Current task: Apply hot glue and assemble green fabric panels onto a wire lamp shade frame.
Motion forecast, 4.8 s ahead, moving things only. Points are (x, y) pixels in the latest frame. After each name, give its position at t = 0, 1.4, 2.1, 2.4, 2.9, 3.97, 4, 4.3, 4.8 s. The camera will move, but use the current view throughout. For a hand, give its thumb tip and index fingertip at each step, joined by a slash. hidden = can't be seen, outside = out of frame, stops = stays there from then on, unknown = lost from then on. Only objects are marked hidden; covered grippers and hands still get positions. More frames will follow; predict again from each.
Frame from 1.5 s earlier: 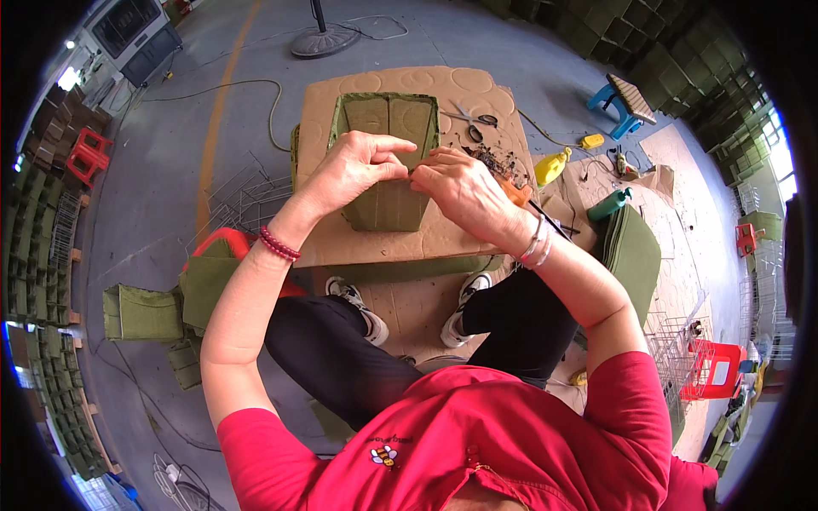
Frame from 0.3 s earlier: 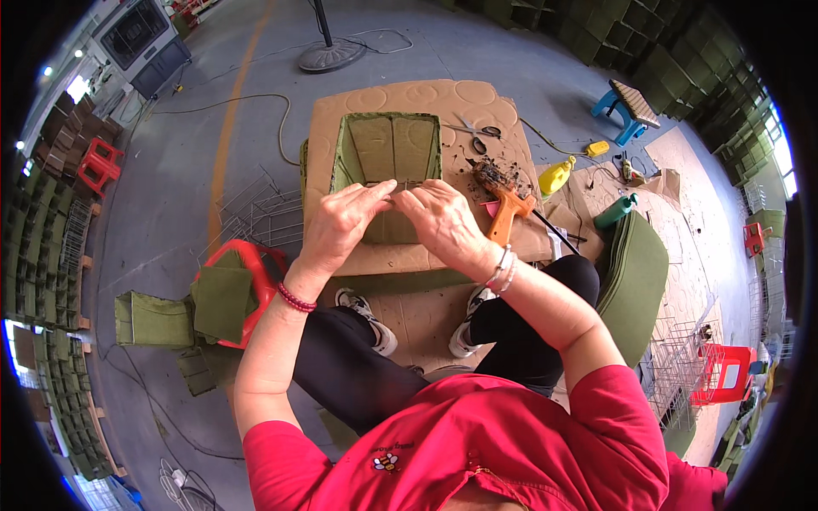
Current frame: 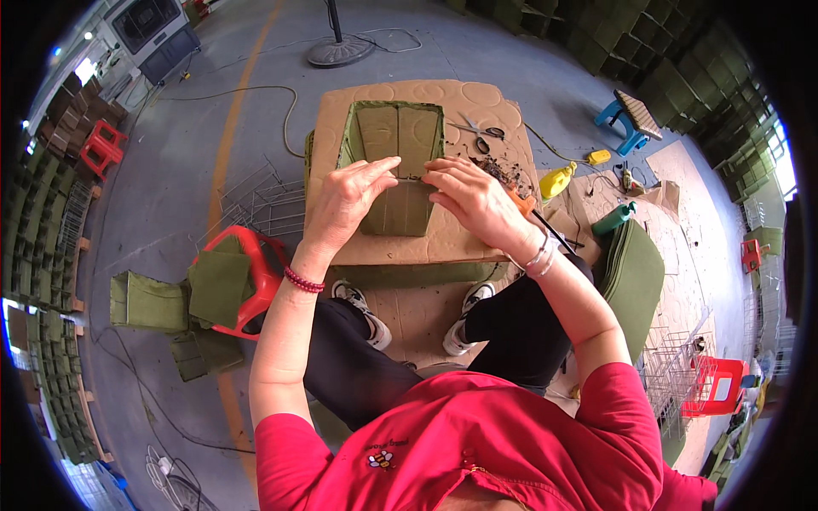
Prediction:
green fabric-covered wire lamp shade: (392, 164) (425, 177) (429, 185) (433, 189) (437, 190) (444, 204) (445, 203) (437, 174) (455, 176)
left hand: (392, 185)/(400, 158) (435, 233)/(450, 209) (448, 256)/(472, 230) (447, 260)/(472, 233) (453, 266)/(480, 240) (458, 261)/(470, 244) (458, 260)/(469, 243) (449, 240)/(456, 217) (368, 177)/(371, 177)
right hand: (432, 193)/(434, 181) (443, 121)/(441, 106) (423, 134)/(422, 124) (439, 140)/(437, 130) (446, 139)/(441, 128) (439, 176)/(432, 150) (443, 177)/(436, 145) (465, 256)/(470, 232) (473, 245)/(473, 233)

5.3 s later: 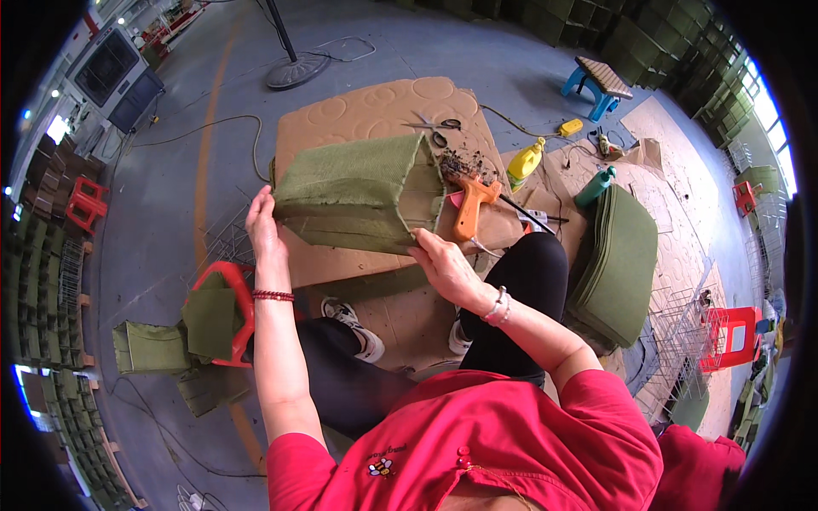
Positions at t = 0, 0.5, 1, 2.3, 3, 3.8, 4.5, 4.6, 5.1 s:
green fabric-covered wire lamp shade: (360, 193) (342, 223) (350, 221) (355, 226) (351, 230) (349, 227) (368, 230) (363, 226) (326, 200)
left hand: (270, 193)/(272, 184) (260, 200)/(257, 191) (266, 191)/(268, 183) (276, 186)/(275, 178) (264, 191)/(265, 181) (267, 195)/(284, 187) (281, 207)/(292, 201) (279, 207)/(293, 204) (254, 176)/(259, 152)
right hand: (410, 252)/(419, 245) (372, 286)/(386, 288) (374, 314)/(380, 283) (377, 308)/(376, 296) (373, 311)/(372, 299) (393, 311)/(384, 295) (387, 303)/(377, 280) (379, 299)/(369, 275) (345, 276)/(332, 247)

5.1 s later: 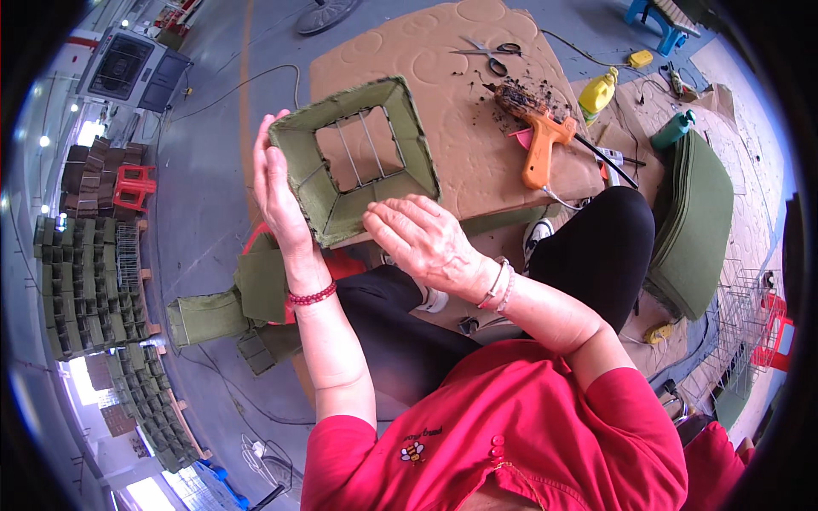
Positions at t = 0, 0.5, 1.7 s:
green fabric-covered wire lamp shade: (357, 158) (356, 172) (390, 176)
left hand: (263, 148)/(269, 116) (300, 151)/(283, 117) (338, 156)/(320, 110)
right hand: (390, 244)/(369, 214) (400, 259)/(382, 228) (419, 259)/(406, 234)

